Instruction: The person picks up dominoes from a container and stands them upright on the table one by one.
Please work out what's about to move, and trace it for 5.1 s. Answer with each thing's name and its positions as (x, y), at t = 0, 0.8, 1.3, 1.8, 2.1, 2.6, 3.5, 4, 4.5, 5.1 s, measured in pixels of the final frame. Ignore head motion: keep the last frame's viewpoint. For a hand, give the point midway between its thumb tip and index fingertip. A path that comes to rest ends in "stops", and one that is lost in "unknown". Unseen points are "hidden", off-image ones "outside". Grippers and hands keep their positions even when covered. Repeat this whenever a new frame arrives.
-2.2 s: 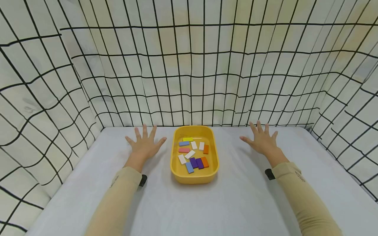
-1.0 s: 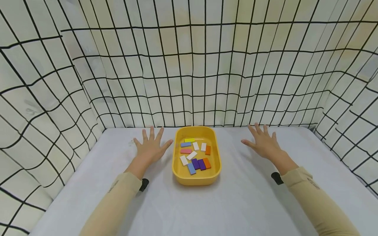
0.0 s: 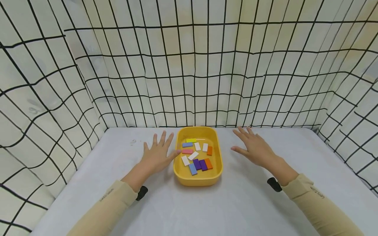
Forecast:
purple domino: (203, 165) (203, 165) (203, 165) (203, 165) (203, 165) (203, 165) (202, 165) (202, 165) (202, 165) (201, 156)
left hand: (169, 141) (173, 150) (175, 154) (175, 158) unknown
right hand: (225, 139) (211, 145) (201, 148) (196, 155) (196, 158) (195, 164) (194, 166) (194, 164) (193, 161) (194, 154)

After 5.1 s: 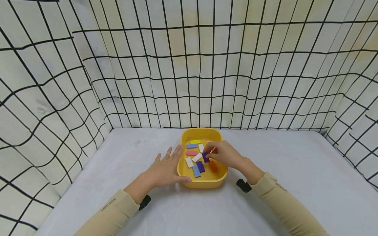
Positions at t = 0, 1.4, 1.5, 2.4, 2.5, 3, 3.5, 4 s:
purple domino: (206, 157) (227, 143) (230, 142) (244, 140) (245, 141) (249, 143) stops
right hand: (198, 155) (221, 141) (224, 140) (238, 139) (239, 139) (243, 141) stops

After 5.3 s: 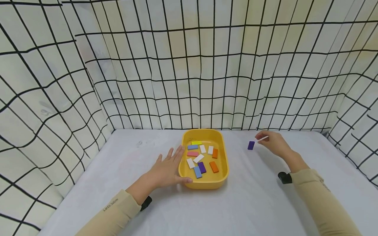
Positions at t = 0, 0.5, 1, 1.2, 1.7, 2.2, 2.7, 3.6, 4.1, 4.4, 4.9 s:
right hand: (249, 140) (243, 139) (227, 143) (220, 145) (205, 151) (195, 159) (194, 166) (193, 167) (193, 166) (193, 165) (193, 160)

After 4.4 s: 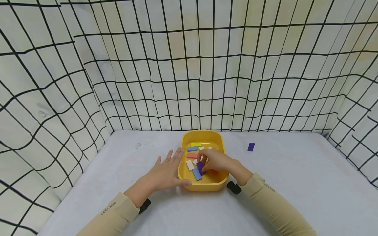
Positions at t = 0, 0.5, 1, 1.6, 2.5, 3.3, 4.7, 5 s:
purple domino: (201, 168) (200, 164) (203, 159) (215, 154) (239, 147) (255, 145) (260, 146) (260, 147)
right hand: (193, 166) (193, 161) (196, 157) (208, 152) (232, 146) (248, 145) (254, 144) (254, 145)

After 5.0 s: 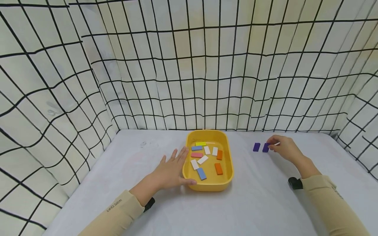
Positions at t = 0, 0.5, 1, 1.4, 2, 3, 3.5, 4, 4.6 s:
right hand: (259, 145) (260, 146) (263, 142) (263, 139) (251, 142) (217, 156) (200, 166) (195, 170) (193, 173)

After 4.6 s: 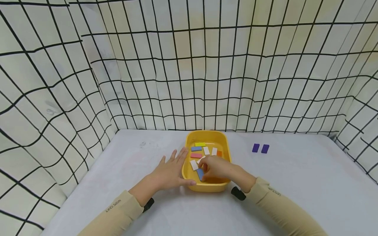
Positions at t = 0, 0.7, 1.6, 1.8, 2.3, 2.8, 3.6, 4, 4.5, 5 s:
light blue domino: (200, 174) (201, 174) (201, 172) (203, 168) (214, 158) (228, 150) (255, 145) (265, 142) (276, 142) (277, 145)
right hand: (193, 174) (194, 173) (194, 167) (196, 165) (208, 156) (223, 148) (248, 144) (259, 141) (269, 140) (270, 143)

